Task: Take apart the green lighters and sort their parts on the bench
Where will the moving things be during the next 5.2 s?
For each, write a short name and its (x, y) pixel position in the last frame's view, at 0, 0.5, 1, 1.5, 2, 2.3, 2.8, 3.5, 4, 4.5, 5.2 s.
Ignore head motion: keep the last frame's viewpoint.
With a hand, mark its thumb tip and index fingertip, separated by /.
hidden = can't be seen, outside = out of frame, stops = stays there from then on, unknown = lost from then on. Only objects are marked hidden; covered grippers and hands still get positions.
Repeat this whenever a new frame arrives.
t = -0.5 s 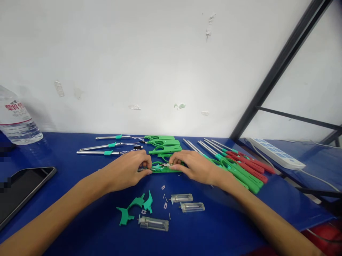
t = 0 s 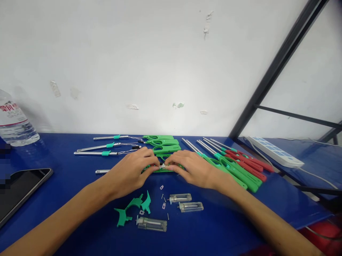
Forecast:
clear fuel tank: (167, 168) (168, 168) (169, 167) (168, 168) (173, 172) (182, 185) stops
metal nozzle tube with wires: (104, 171) (102, 174) (103, 174) (104, 173) (104, 174) (104, 173) (136, 171) (130, 150) (115, 157) (119, 156) (118, 153)
left hand: (158, 166)/(158, 170) (150, 167)/(158, 174) (141, 168)/(163, 170) (162, 174)/(160, 175) (161, 175)/(159, 182) (159, 175)/(159, 181) (134, 174)/(147, 164) (139, 153)/(140, 154) (119, 160)/(121, 164) (119, 158)/(122, 158) (117, 154)/(119, 156)
right hand: (167, 168)/(164, 168) (169, 167)/(164, 171) (172, 163)/(169, 168) (168, 166)/(170, 171) (172, 170)/(175, 175) (171, 175)/(174, 176) (171, 173)/(173, 166) (172, 171)/(175, 168) stops

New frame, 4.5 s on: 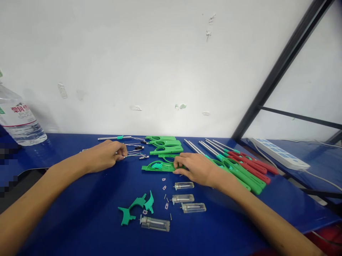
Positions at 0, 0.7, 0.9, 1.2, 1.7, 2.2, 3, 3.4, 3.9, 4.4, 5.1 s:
green lighter cover half: (170, 159) (170, 159) (170, 159) (170, 159) (177, 158) (178, 161) (173, 147) (174, 151) (169, 156) stops
green lighter housing half: (165, 168) (165, 168) (165, 168) (165, 168) (166, 167) (165, 171) (163, 154) (163, 159) (166, 161) stops
metal nozzle tube with wires: (123, 156) (122, 153) (123, 152) (88, 155) (111, 152) stops
left hand: (123, 158)/(125, 158) (121, 154)/(123, 156) (123, 151)/(125, 154) (124, 149)/(127, 151) (156, 169)/(157, 159) (153, 174)/(152, 167) (152, 156)/(153, 149) (153, 159)/(153, 153) (149, 162)/(154, 153) (147, 161)/(155, 150) (150, 161)/(155, 156)
right hand: (175, 171)/(178, 169) (176, 171)/(178, 169) (176, 171)/(178, 169) (177, 165)/(178, 167) (191, 159)/(180, 154) (182, 167)/(176, 157) (182, 154)/(177, 147) (178, 159)/(178, 148) (174, 161)/(175, 153) (173, 163)/(173, 155) (174, 164)/(173, 157)

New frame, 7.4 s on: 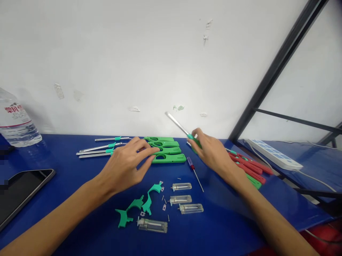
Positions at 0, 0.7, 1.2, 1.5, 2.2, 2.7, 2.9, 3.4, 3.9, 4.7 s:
green utility lighter: (197, 143) (167, 158) (167, 166) (165, 164) (158, 159) (160, 161) (159, 161) (155, 169) stops
red-handled screwdriver: (194, 171) (194, 171) (194, 171) (194, 171) (194, 173) (197, 158) (195, 148) (187, 149) (183, 152) (183, 153)
left hand: (152, 157)/(159, 151) (149, 156)/(153, 152) (156, 169)/(150, 166) (154, 169)/(148, 169) (143, 159)/(147, 158) (144, 159)/(147, 159) (145, 161)/(147, 159) (144, 169)/(142, 167) (143, 173)/(140, 171) (143, 174)/(139, 172)
right hand: (188, 141)/(191, 137) (168, 167)/(168, 156) (179, 165)/(165, 158) (179, 162)/(165, 155) (188, 155)/(189, 152) (195, 140)/(191, 140) (195, 137)/(190, 134) (191, 137)/(187, 134) (187, 141)/(182, 136) (184, 139)/(181, 138)

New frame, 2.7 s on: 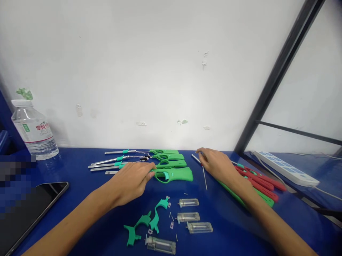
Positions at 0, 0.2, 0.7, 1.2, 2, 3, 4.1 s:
green utility lighter: (167, 174) (166, 175) (163, 183) stops
red-handled screwdriver: (204, 171) (201, 161) (193, 163) (190, 166) (190, 167) (191, 166) (192, 165)
left hand: (153, 172)/(155, 172) (154, 174)/(155, 172) (152, 183)/(150, 180) (151, 186)/(148, 185) stops
right hand: (200, 154)/(197, 153) (200, 150)/(196, 147) (197, 151)/(192, 148) (193, 154)/(188, 150) (191, 153)/(187, 152) (193, 149)/(188, 154) (197, 146)/(189, 151)

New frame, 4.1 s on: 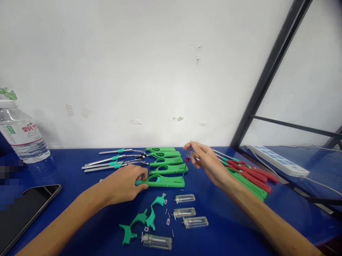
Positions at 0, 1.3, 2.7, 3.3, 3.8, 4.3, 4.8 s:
red-handled screwdriver: (187, 161) (187, 161) (186, 161) (186, 161) (188, 160) (190, 168) (190, 171)
right hand: (191, 143)/(184, 148) (190, 144)/(184, 149) (187, 146)/(183, 145) (185, 147)/(183, 150) (190, 144)/(186, 156) (182, 170)/(183, 177) (184, 177)/(183, 179)

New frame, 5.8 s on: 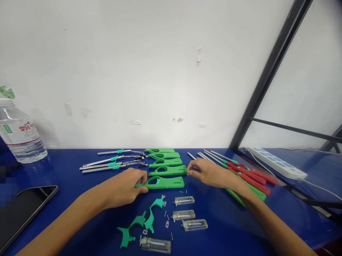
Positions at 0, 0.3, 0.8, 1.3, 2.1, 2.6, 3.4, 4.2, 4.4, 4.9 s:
green utility lighter: (158, 183) (157, 182) (164, 170) (163, 173) (164, 175) (165, 174) (162, 172) (159, 181) stops
red-handled screwdriver: (195, 170) (209, 186) (218, 193) (218, 193) (218, 193) (218, 193) (218, 193) (218, 193) (218, 193) hidden
green lighter cover half: hidden hidden hidden hidden (174, 173) (175, 172) (171, 167) (189, 162) (194, 174) (187, 162)
left hand: (147, 188)/(140, 188) (146, 188)/(139, 187) (153, 176)/(149, 175) (151, 175)/(157, 172) (153, 173)/(155, 180) unknown
right hand: (188, 172)/(188, 174) (193, 171)/(193, 168) (177, 170)/(175, 170) (174, 176)/(171, 168) (171, 183)/(169, 171) (171, 180)/(168, 170) (173, 168)/(171, 168) (195, 162)/(196, 165) (194, 164)/(195, 165) (172, 182)/(170, 179)

